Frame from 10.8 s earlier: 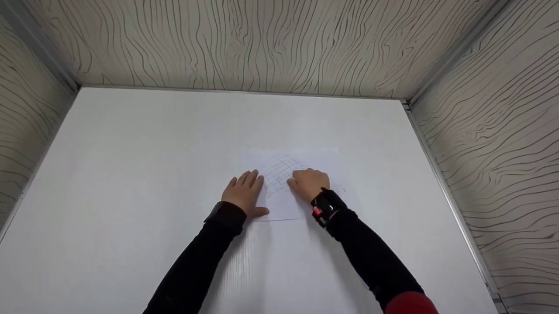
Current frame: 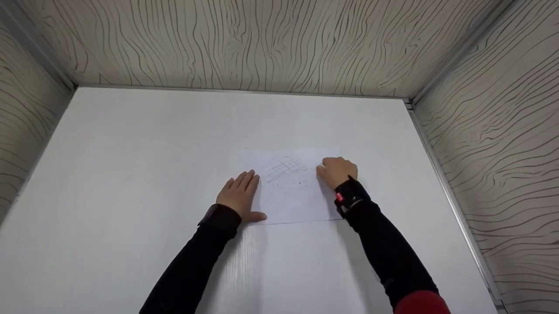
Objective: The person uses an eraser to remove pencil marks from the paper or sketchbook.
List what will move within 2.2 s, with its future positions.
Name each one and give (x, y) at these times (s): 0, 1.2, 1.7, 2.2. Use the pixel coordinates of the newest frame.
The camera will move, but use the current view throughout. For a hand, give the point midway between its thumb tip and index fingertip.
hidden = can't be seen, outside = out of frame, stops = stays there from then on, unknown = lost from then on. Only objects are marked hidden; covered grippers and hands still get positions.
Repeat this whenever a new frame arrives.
small white eraser: hidden (298, 180) (314, 183) hidden

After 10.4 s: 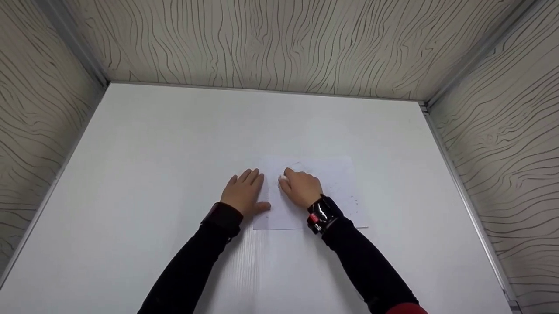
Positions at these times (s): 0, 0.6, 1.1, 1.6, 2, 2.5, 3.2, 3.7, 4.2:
small white eraser: (283, 178) (284, 182) (280, 184) (277, 187) (271, 190) (271, 186) (271, 184) (271, 183) (277, 188)
right hand: (289, 188) (291, 191) (288, 193) (286, 195) (281, 197) (281, 192) (280, 191) (280, 191) (284, 196)

